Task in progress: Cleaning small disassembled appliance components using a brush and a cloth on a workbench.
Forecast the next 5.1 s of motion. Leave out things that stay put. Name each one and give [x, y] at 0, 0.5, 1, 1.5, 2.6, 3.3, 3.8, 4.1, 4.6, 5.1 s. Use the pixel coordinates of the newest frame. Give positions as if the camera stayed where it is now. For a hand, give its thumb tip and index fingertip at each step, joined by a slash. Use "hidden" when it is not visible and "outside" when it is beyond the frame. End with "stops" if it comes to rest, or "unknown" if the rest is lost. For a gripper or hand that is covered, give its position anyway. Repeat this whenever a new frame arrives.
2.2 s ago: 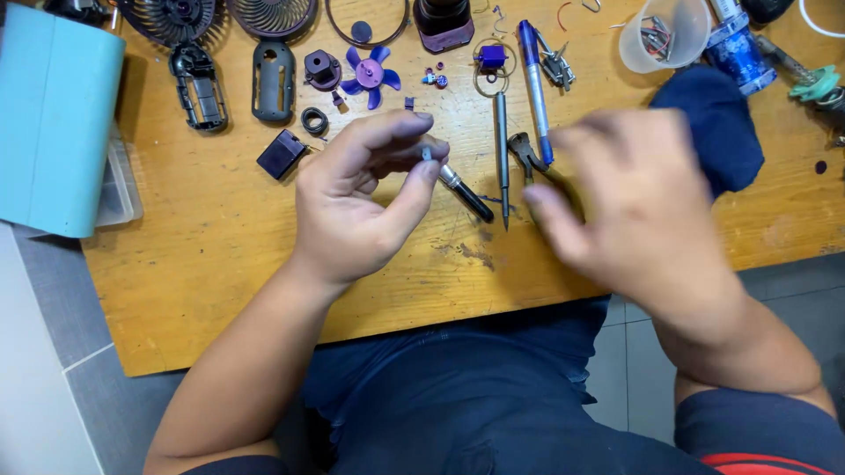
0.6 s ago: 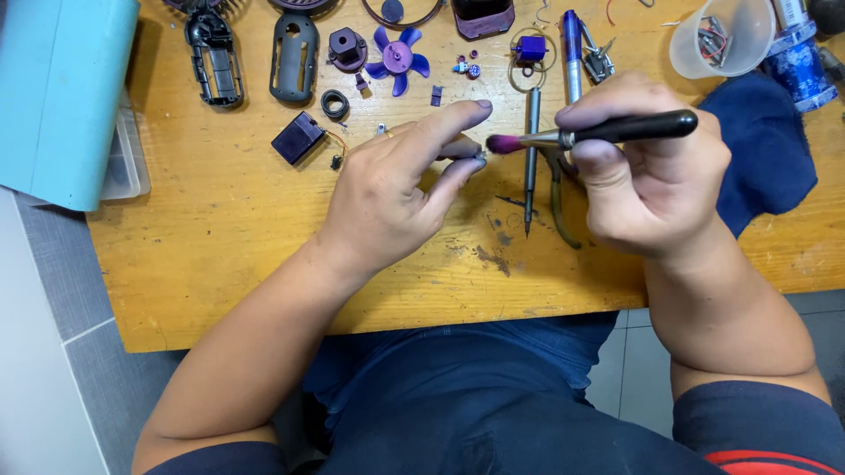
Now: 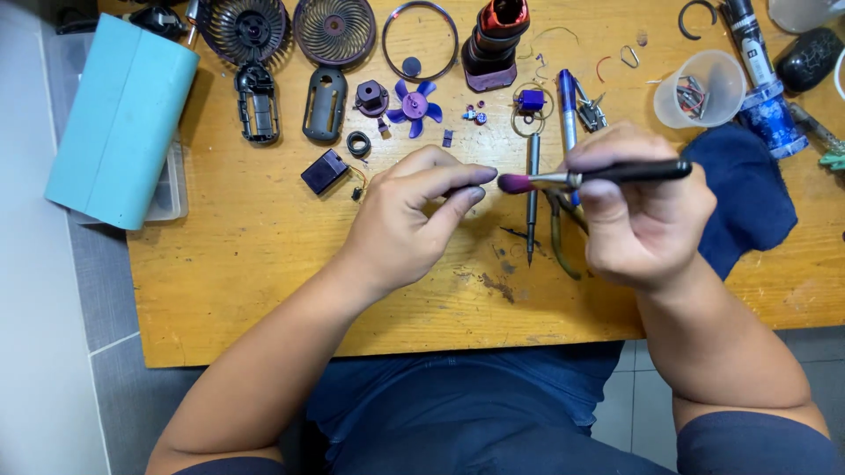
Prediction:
black-handled brush with pink bristles: [594, 175] [571, 190] [553, 206] [586, 191] [505, 210] stops
tiny light grey-blue component: hidden hidden hidden hidden [480, 185] [483, 196] [502, 197] [513, 198] [533, 199] [526, 209]
left hand: [475, 194]/[491, 172] [467, 189]/[482, 160] [461, 185]/[475, 166] [480, 200]/[494, 180] [476, 199]/[476, 127] [478, 205]/[474, 121] [475, 205]/[482, 121] [437, 207]/[463, 119] [462, 211]/[426, 177] [444, 205]/[426, 181]
right hand: [586, 181]/[578, 160] [569, 203]/[557, 175] [539, 225]/[537, 193] [588, 207]/[591, 175] [511, 180]/[513, 159] [490, 195]/[487, 185] [488, 198]/[479, 182] [496, 186]/[492, 176] [535, 201]/[532, 188] [533, 212]/[523, 200]

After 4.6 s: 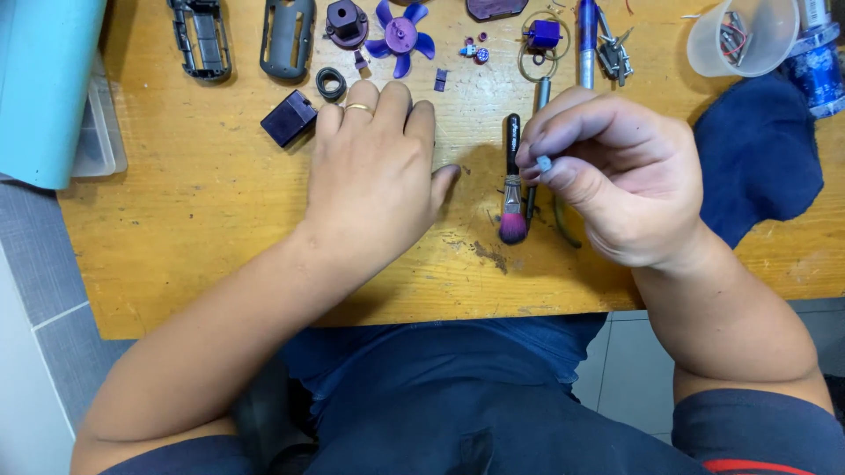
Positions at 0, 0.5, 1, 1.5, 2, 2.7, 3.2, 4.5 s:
tiny light grey-blue component: [544, 164] [536, 175] [543, 169] [520, 181] [510, 185] [511, 179] [504, 161] [491, 155]
small round black component: hidden [426, 146] [484, 174] [495, 182] [501, 188] [503, 185] [499, 166] [484, 158]
left hand: [456, 172]/[416, 130] [436, 164]/[415, 135] [496, 197]/[486, 151] [494, 197]/[501, 159] [488, 196]/[508, 158] [493, 190]/[513, 154] [492, 167]/[506, 139] [484, 165]/[487, 139]
right hand: [547, 166]/[543, 150] [543, 179]/[532, 164] [559, 173]/[534, 164] [533, 176]/[513, 180] [522, 181]/[503, 178] [519, 173]/[506, 179] [510, 166]/[494, 153] [497, 177]/[499, 149]

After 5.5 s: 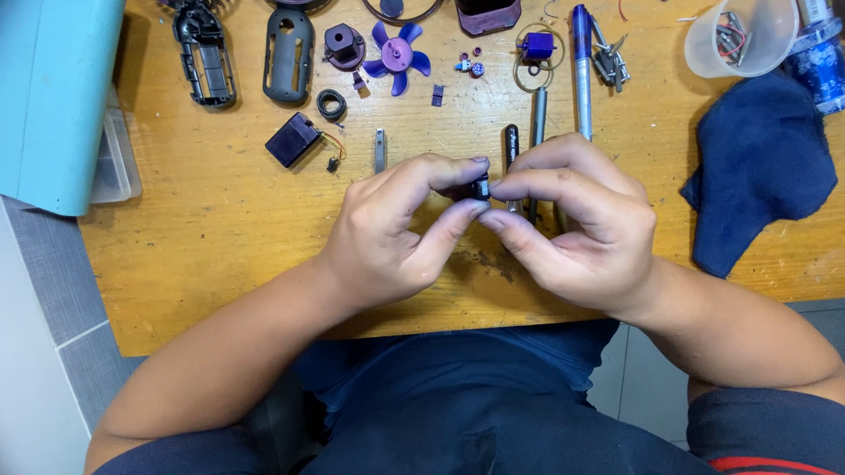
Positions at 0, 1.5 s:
left hand: [475, 207]/[474, 172] [471, 202]/[494, 153]
right hand: [484, 215]/[498, 186] [515, 183]/[526, 162]

